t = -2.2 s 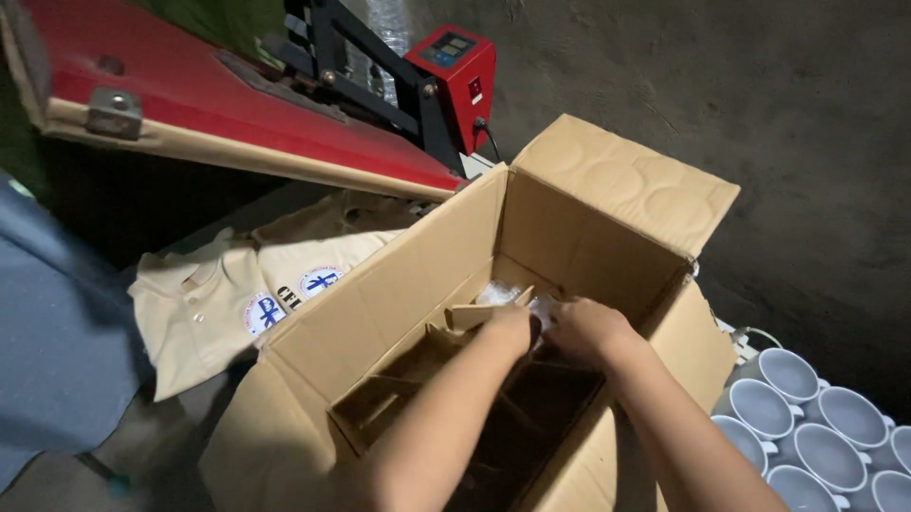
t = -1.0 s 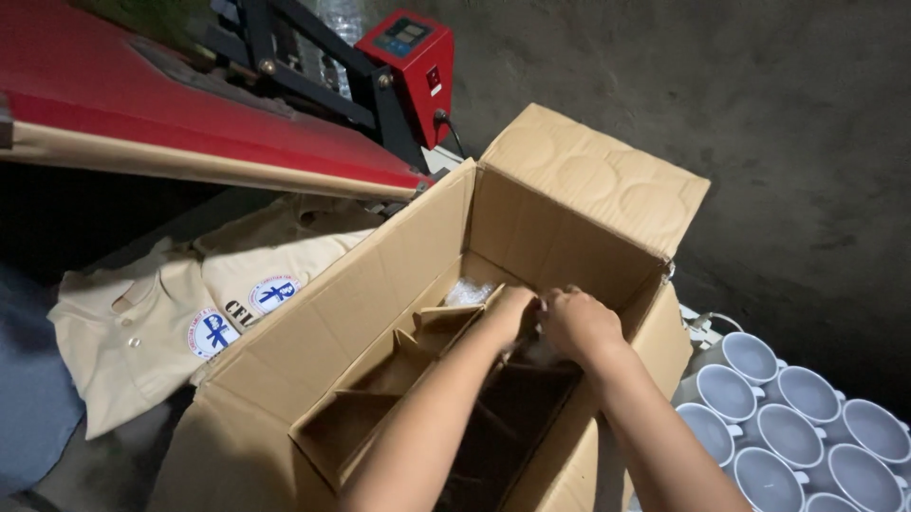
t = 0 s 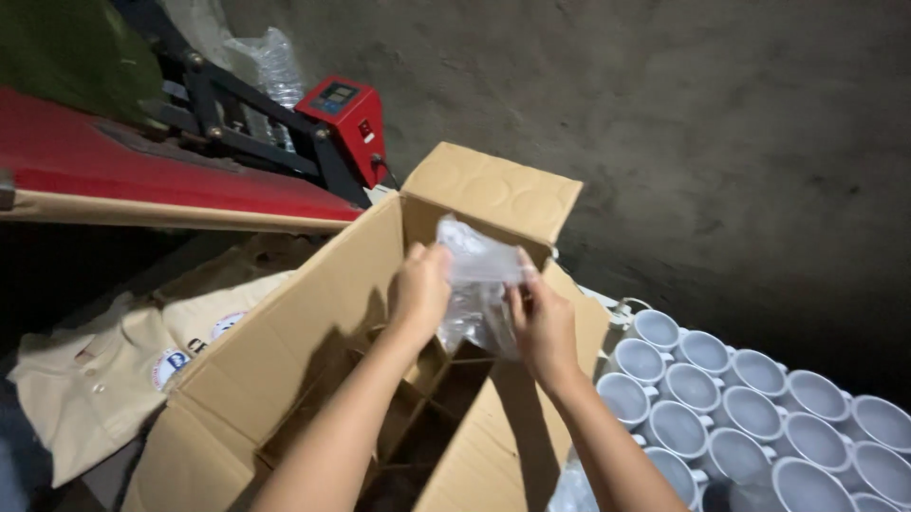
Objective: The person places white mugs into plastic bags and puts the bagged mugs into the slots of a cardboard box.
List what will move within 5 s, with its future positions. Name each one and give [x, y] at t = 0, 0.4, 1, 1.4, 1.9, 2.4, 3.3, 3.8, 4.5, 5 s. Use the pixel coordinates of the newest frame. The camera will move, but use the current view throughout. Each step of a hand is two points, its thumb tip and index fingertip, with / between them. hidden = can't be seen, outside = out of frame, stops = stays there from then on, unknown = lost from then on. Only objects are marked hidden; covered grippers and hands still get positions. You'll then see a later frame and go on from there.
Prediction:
clear plastic bag: [477, 284] [617, 357] [724, 416] [785, 492] [722, 494] outside outside outside [799, 487] outside
white mug: [807, 488] [807, 488] [807, 488] [807, 488] [807, 488] [808, 511] [888, 508] outside outside outside
left hand: [442, 262]/[444, 265] [618, 360]/[640, 330] [694, 402]/[704, 360] outside [690, 487]/[684, 443] [695, 511]/[697, 465] outside/[734, 457] outside/[761, 475] outside/[797, 478] outside
right hand: [510, 288]/[518, 253] [641, 360]/[651, 355] [730, 511]/[739, 473] outside outside [879, 506]/[860, 504] outside outside outside outside

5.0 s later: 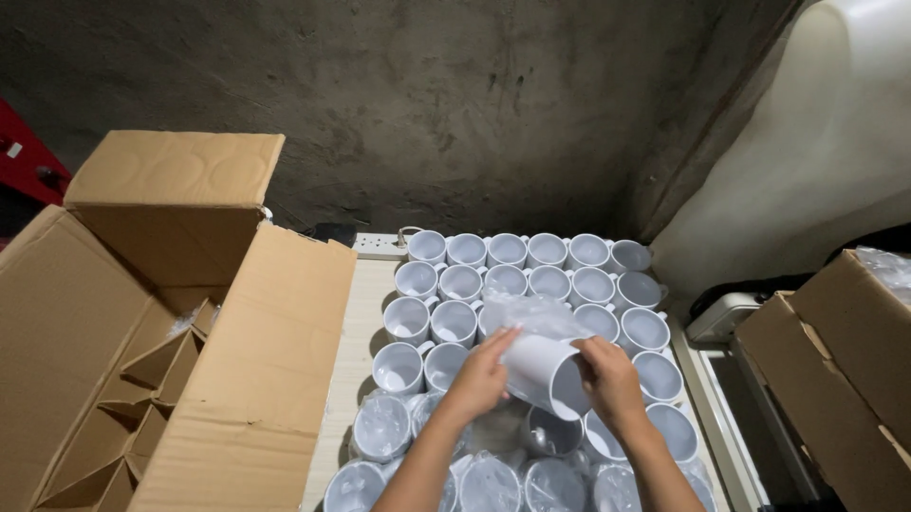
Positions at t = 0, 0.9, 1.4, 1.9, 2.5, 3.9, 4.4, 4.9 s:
clear plastic bag: [532, 321] [535, 335] [537, 365] [535, 370] [540, 367] [566, 356] [543, 361] [561, 357]
left hand: [498, 371]/[515, 325] [525, 384]/[519, 379] [509, 341]/[512, 347] [493, 337]/[505, 341] [528, 353]/[504, 334] [553, 392]/[538, 385] [542, 390]/[536, 382] [550, 386]/[537, 390]
right hand: [578, 361]/[577, 346] [587, 345]/[583, 337] [553, 340]/[557, 332] [547, 348]/[552, 345] [553, 348]/[568, 336] [597, 377]/[591, 352] [545, 372]/[545, 364] [594, 346]/[583, 336]

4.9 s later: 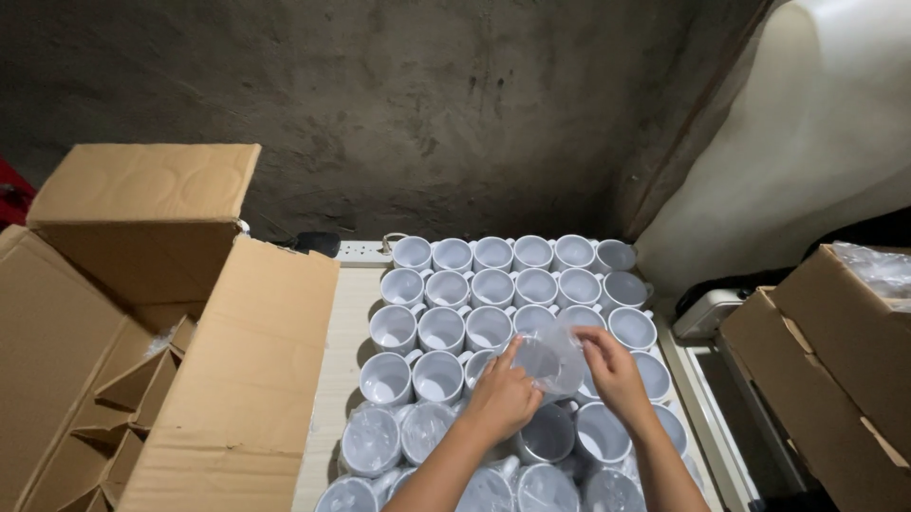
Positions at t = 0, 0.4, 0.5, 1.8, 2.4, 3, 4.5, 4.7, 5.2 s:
clear plastic bag: [549, 357] [535, 365] [534, 366] [532, 375] [536, 378] [519, 365] [499, 418] [496, 423] [488, 432]
white mug: [539, 367] [536, 377] [535, 377] [532, 377] [532, 375] [520, 366] [499, 418] [496, 423] [488, 432]
left hand: [539, 387]/[527, 391] [529, 385]/[523, 388] [530, 385]/[524, 387] [526, 401]/[522, 368] [528, 403]/[523, 393] [533, 390]/[532, 390] [476, 399]/[471, 391] [472, 409]/[467, 397] [464, 415]/[465, 412]
right hand: [582, 345]/[571, 335] [541, 415]/[534, 368] [541, 413]/[534, 370] [527, 383]/[528, 379] [538, 355]/[530, 355] [533, 347]/[533, 343] [502, 391]/[515, 387] [498, 395]/[507, 391] [493, 410]/[504, 407]

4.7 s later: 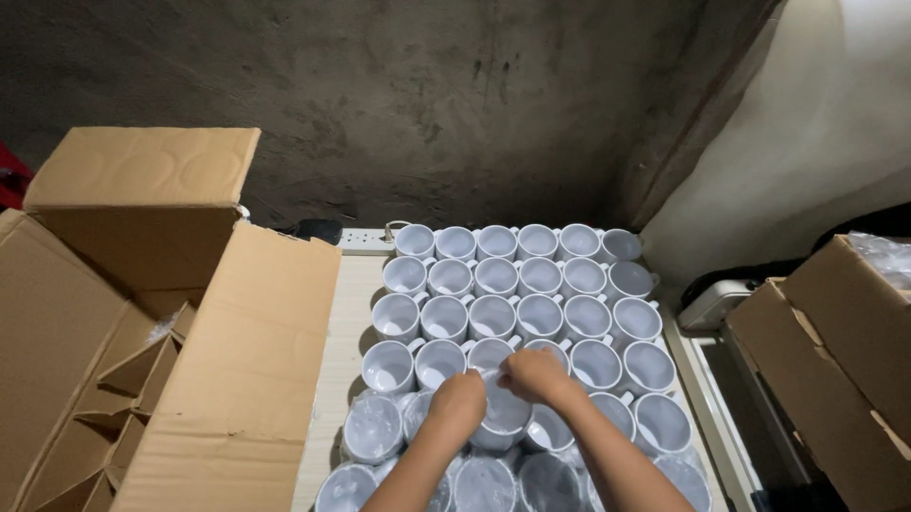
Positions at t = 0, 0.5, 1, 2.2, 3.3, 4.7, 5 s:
white mug: [549, 425] [549, 425] [549, 425] [552, 421] [521, 357] [487, 359] [487, 359]
clear plastic bag: hidden hidden hidden hidden hidden [126, 348] [153, 330]
left hand: [475, 398]/[470, 386] [467, 404]/[468, 401] [469, 406]/[470, 408] [523, 397]/[523, 390] [506, 334]/[495, 338] [274, 299]/[260, 297] [123, 324]/[110, 323]
right hand: [502, 385]/[510, 381] [496, 399]/[507, 397] [498, 400]/[504, 397] [561, 401]/[559, 395] [531, 332]/[534, 331] [294, 315]/[283, 286] [127, 329]/[133, 308]

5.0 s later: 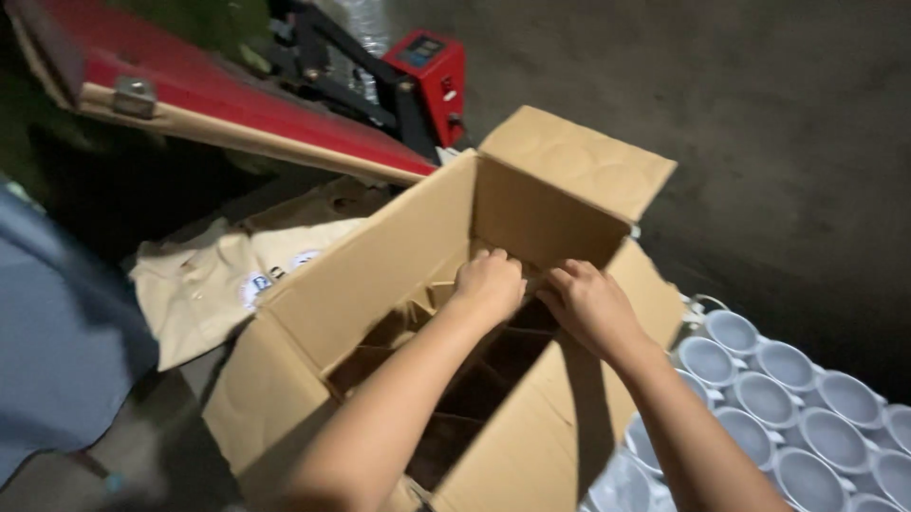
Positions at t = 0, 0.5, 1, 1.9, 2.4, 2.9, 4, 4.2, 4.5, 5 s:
clear plastic bag: [524, 291] [510, 276] [511, 284] [508, 276] [539, 303] [671, 350] [740, 470] [712, 474] [735, 465] outside
left hand: [525, 279]/[512, 271] [516, 298]/[512, 296] [512, 316]/[519, 305] [526, 255]/[536, 245] [572, 245]/[592, 224] [621, 297]/[627, 296] [677, 454]/[679, 432] [633, 422]/[637, 420] [658, 446]/[669, 439] outside
right hand: [543, 291]/[551, 276] [531, 290]/[538, 274] [536, 282]/[543, 264] [531, 267]/[548, 222] [558, 277]/[552, 256] [736, 323]/[726, 330] [814, 492]/[797, 489] [801, 494]/[788, 499] outside/[832, 490] outside

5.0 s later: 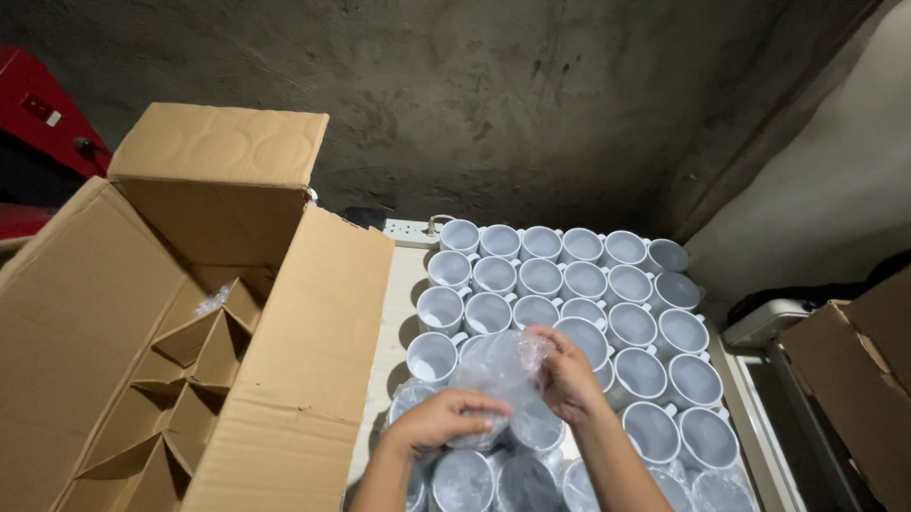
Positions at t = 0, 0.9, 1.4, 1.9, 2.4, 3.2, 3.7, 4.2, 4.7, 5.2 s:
white mug: [579, 350] [566, 354] [566, 355] [599, 326] [568, 354] [585, 377] [582, 345] [583, 356] stops
clear plastic bag: [498, 374] [485, 348] [494, 355] [514, 346] [547, 396] [573, 361] [567, 350] [579, 353] stops
left hand: [491, 431]/[508, 423] [467, 369]/[465, 344] [473, 364]/[472, 339] [496, 373]/[502, 336] [533, 384]/[536, 347] [559, 334]/[565, 332] [571, 379]/[558, 382] [559, 359]/[560, 392] [560, 305]/[578, 310] [570, 323]/[566, 319]
right hand: [533, 343]/[526, 336] [563, 307]/[567, 303] [574, 326]/[581, 324] [633, 305]/[619, 309] [598, 334]/[587, 328] [592, 348]/[601, 346] [605, 327]/[618, 338] [600, 335]/[609, 343] [596, 339]/[600, 340] [596, 335]/[604, 336]

